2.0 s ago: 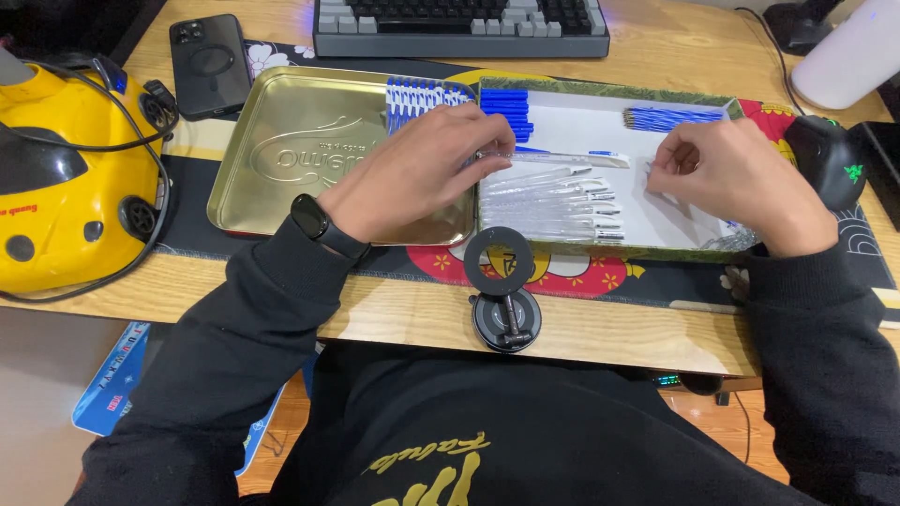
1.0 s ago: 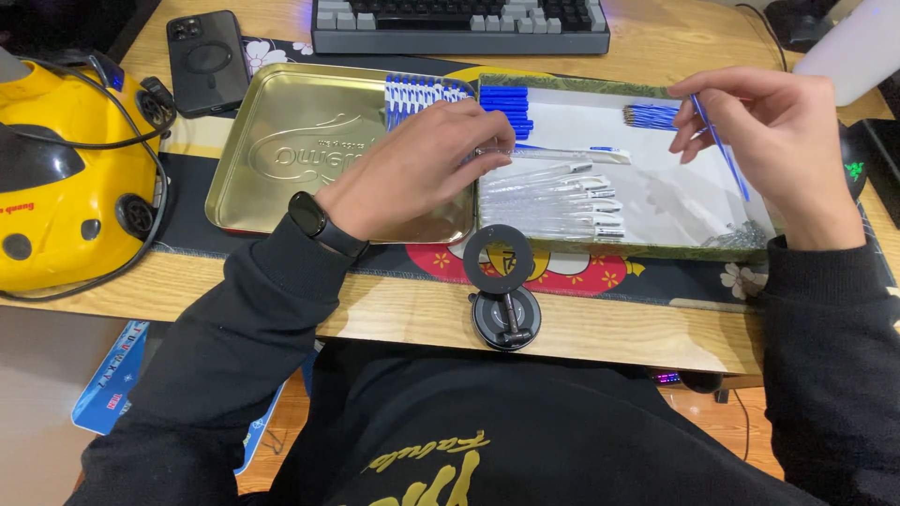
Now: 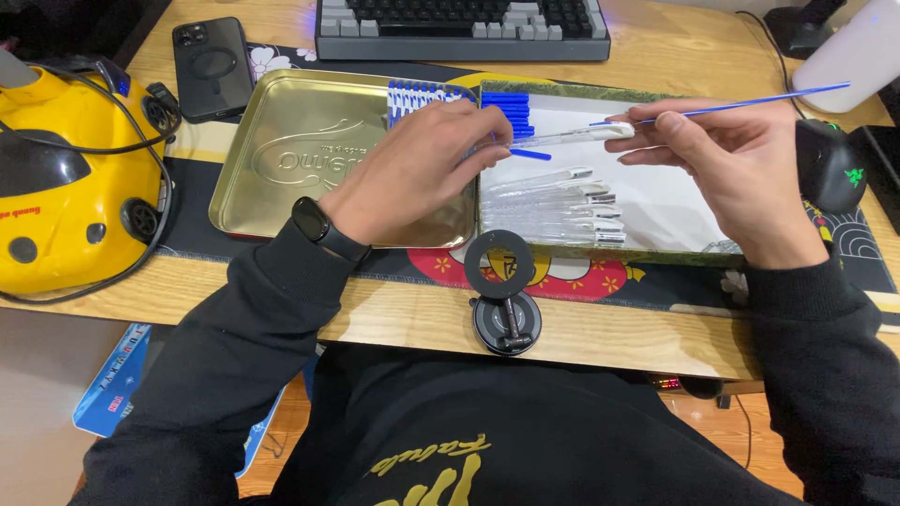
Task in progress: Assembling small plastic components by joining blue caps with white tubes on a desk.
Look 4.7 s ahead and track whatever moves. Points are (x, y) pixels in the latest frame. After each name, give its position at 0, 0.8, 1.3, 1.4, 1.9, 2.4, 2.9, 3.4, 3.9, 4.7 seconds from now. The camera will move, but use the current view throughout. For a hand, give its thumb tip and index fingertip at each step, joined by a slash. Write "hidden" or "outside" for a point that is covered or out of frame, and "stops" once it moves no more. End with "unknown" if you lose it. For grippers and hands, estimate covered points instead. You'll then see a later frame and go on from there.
clear pen barrel with white clip: (565, 138) (572, 140) (570, 147) (573, 151) (574, 143) (573, 158) (570, 153) (559, 134) (531, 150) (529, 136)
thin blue ink refill: (738, 104) (731, 113) (699, 142) (679, 152) (571, 144) (564, 159) (559, 154) (546, 135) hidden hidden
blue plastic pen cap: (530, 155) (530, 155) (530, 155) hidden hidden hidden (551, 118) (621, 120) (593, 146) (603, 128)
left hand: (506, 153)/(501, 149) (513, 161)/(512, 152) (511, 167)/(511, 155) (512, 168)/(512, 161) (517, 173)/(515, 160) (519, 173)/(511, 166) (513, 171)/(509, 165) (508, 153)/(502, 143) (534, 168)/(526, 147) (517, 149)/(551, 118)
right hand: (657, 115)/(632, 122) (648, 128)/(624, 124) (627, 142)/(594, 131) (611, 156)/(581, 135) (557, 160)/(540, 133) (524, 171)/(524, 161) (561, 129)/(536, 124) (606, 149)/(586, 120) (562, 158)/(547, 138) (578, 139)/(579, 129)

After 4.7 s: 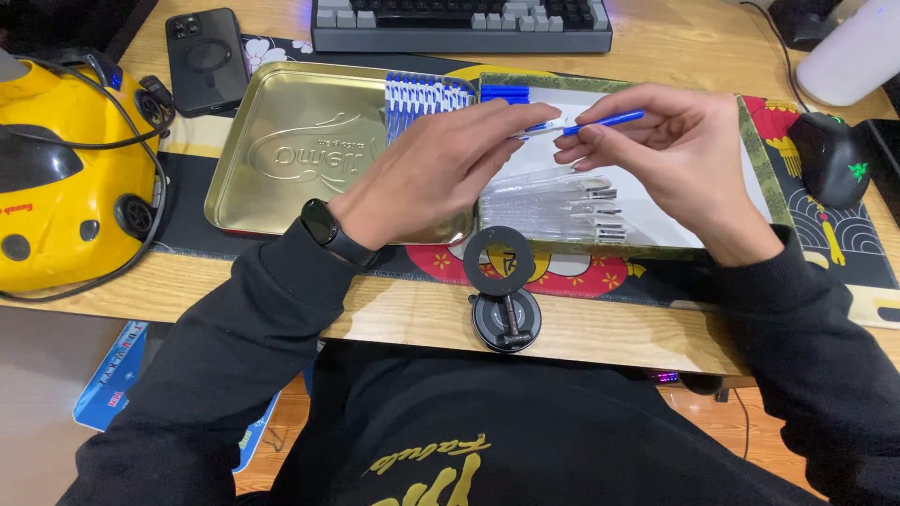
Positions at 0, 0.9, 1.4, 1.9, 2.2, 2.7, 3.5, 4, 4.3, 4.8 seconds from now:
clear pen barrel with white clip: (529, 132) (529, 144) (516, 148) (517, 143) (510, 136) (516, 151) (517, 156) (518, 155) (529, 164) (537, 158)
blue plastic pen cap: (605, 124) (595, 135) (592, 143) (594, 136) (592, 124) (588, 147) (585, 154) (584, 160) (578, 170) (578, 158)
left hand: (517, 145)/(552, 114) (519, 154)/(553, 129) (531, 165)/(537, 140) (531, 158)/(532, 137) (529, 146)/(538, 125) (531, 167)/(549, 144) (534, 169)/(546, 144) (535, 166)/(538, 147) (545, 182)/(542, 164) (549, 176)/(556, 156)
right hand: (579, 134)/(580, 124) (568, 146)/(561, 135) (561, 148)/(556, 140) (560, 145)/(568, 135) (585, 122)/(568, 123) (574, 157)/(556, 151) (564, 171)/(546, 157) (604, 159)/(563, 151) (579, 168)/(565, 167) (581, 161)/(575, 160)

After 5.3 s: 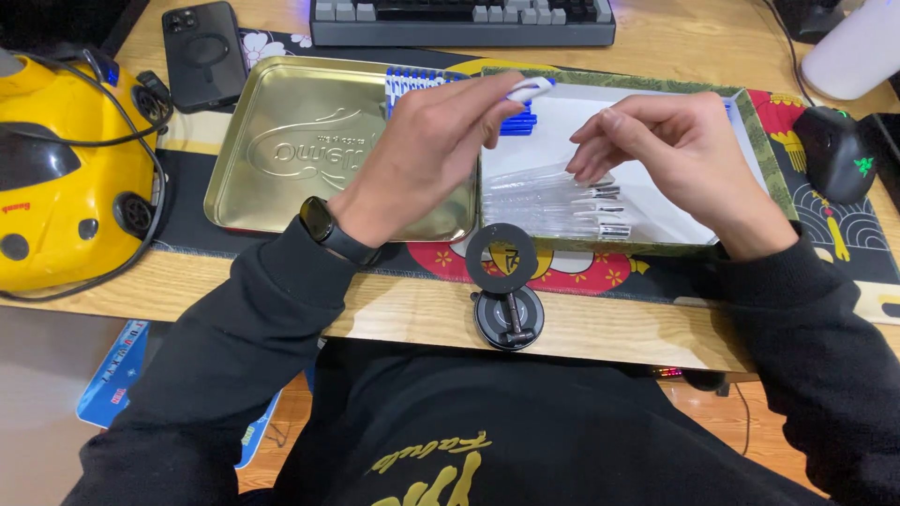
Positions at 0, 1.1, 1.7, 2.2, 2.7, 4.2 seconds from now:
clear pen barrel with white clip: (520, 93) (363, 68) (352, 88) (382, 89) hidden (379, 112)
blue plastic pen cap: (550, 83) (372, 52) (361, 74) (383, 72) hidden (379, 70)
left hand: (516, 113)/(526, 85) (351, 78)/(349, 92) (345, 97)/(329, 106) (375, 99)/(357, 110) (395, 85)/(369, 120) (515, 158)/(512, 158)
right hand: (603, 115)/(576, 146) (602, 120)/(587, 155) (594, 132)/(582, 162) (591, 132)/(582, 165) (602, 125)/(594, 167) (634, 209)/(623, 194)

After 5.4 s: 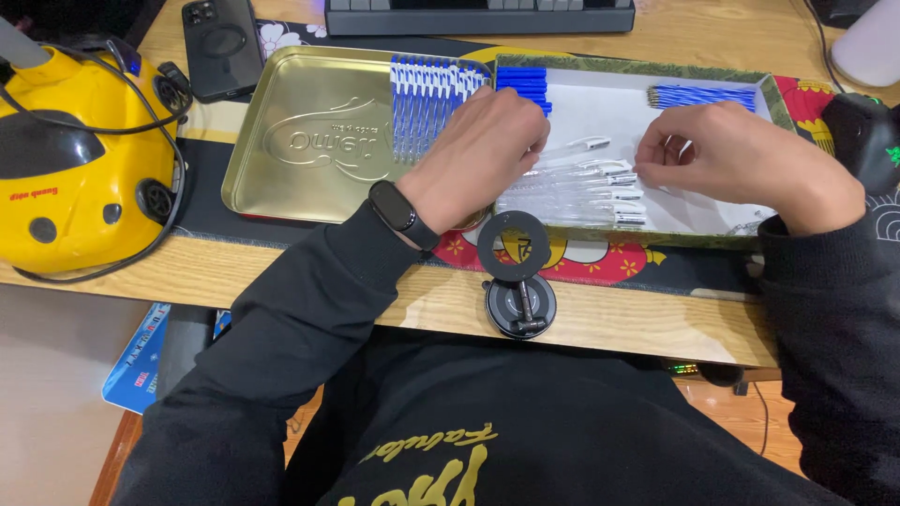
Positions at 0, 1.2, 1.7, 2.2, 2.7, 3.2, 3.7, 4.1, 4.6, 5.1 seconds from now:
clear pen barrel with white clip: (560, 152) (563, 142) (563, 140) (577, 127) (594, 113) (601, 91) (601, 96) (608, 101) stops
left hand: (514, 141)/(503, 156) (556, 151)/(544, 143) (542, 152)/(545, 142) (561, 133)/(570, 136) (569, 121)/(585, 116) (552, 118)/(620, 72) (551, 119)/(623, 79) (561, 117)/(614, 87) (581, 123)/(597, 108) (579, 122)/(594, 107)
right hand: (651, 172)/(647, 177) (646, 173)/(640, 173) (665, 167)/(640, 158) (663, 112)/(630, 115) (649, 91)/(640, 99) (669, 73)/(655, 79) (664, 81)/(648, 76) (651, 101)/(633, 91) (640, 106)/(630, 87) (692, 136)/(692, 123)

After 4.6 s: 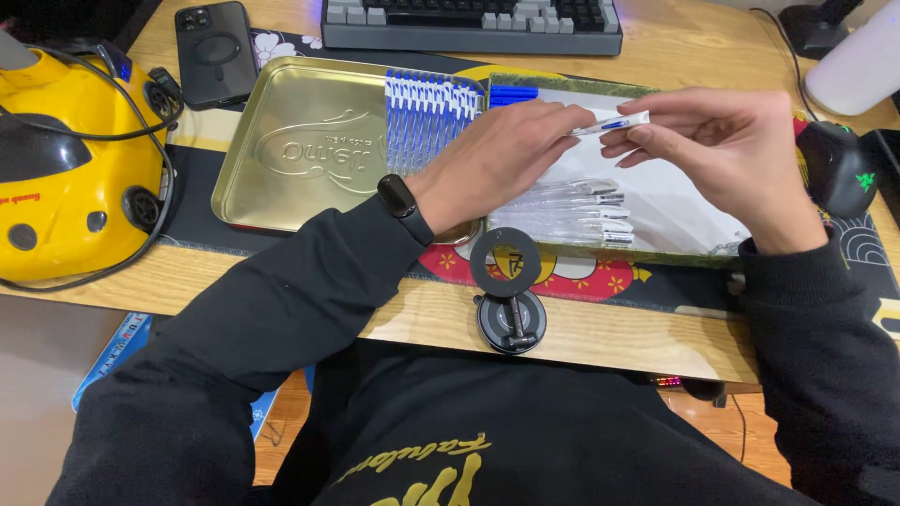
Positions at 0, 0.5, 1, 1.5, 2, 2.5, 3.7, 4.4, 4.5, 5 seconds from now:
clear pen barrel with white clip: (596, 129) (598, 132) (598, 134) (595, 136) (595, 136) (596, 128) (600, 127) (597, 135) (598, 136) (576, 106)
thin blue ink refill: hidden hidden (716, 143) (708, 146) (691, 181) hidden (754, 105) (693, 128) (687, 132) (567, 110)
left hand: (572, 145)/(588, 131) (570, 144)/(585, 131) (569, 147)/(582, 139) (568, 147)/(580, 140) (565, 150)/(578, 141) (564, 142)/(583, 129) (570, 141)/(585, 127) (565, 147)/(584, 136) (567, 147)/(590, 135) (549, 130)/(575, 103)
right hand: (629, 132)/(619, 113) (676, 159)/(676, 147) (685, 152)/(685, 157) (680, 153)/(675, 152) (674, 179)/(684, 181) (701, 122)/(685, 125) (721, 97)/(692, 125) (678, 90)/(635, 123) (669, 98)/(626, 129) (595, 124)/(583, 94)

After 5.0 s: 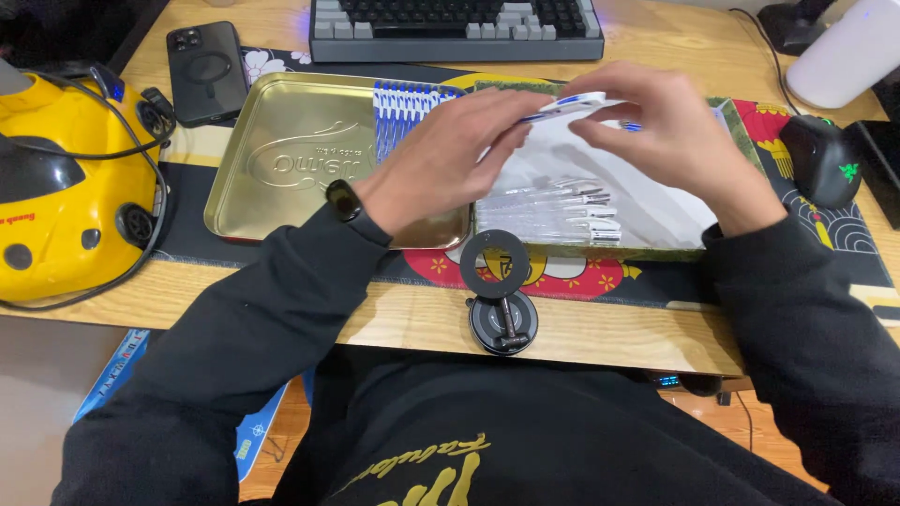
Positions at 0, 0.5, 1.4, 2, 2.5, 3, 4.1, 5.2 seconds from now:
clear pen barrel with white clip: (554, 108) (526, 140) (521, 127) (519, 123) (519, 116) (519, 116) (492, 118) (490, 125)
thin blue ink refill: (546, 112) (520, 141) (515, 129) (510, 125) (508, 119) (508, 119) (481, 124) (481, 132)
blue plastic pen cap: hidden hidden (521, 146) (521, 146) (512, 160) (514, 163) (554, 98) (548, 112)
left hand: (529, 132)/(554, 105) (502, 154)/(533, 141) (496, 144)/(526, 129) (496, 141)/(518, 122) (495, 136)/(518, 118) (497, 134)/(512, 127) (518, 121)/(525, 102) (522, 125)/(526, 113)
right hand: (576, 125)/(563, 96) (532, 155)/(509, 141) (539, 156)/(543, 148) (545, 145)/(566, 149) (521, 174)/(523, 172) (519, 170)/(522, 171) (561, 97)/(555, 91) (542, 121)/(532, 110)

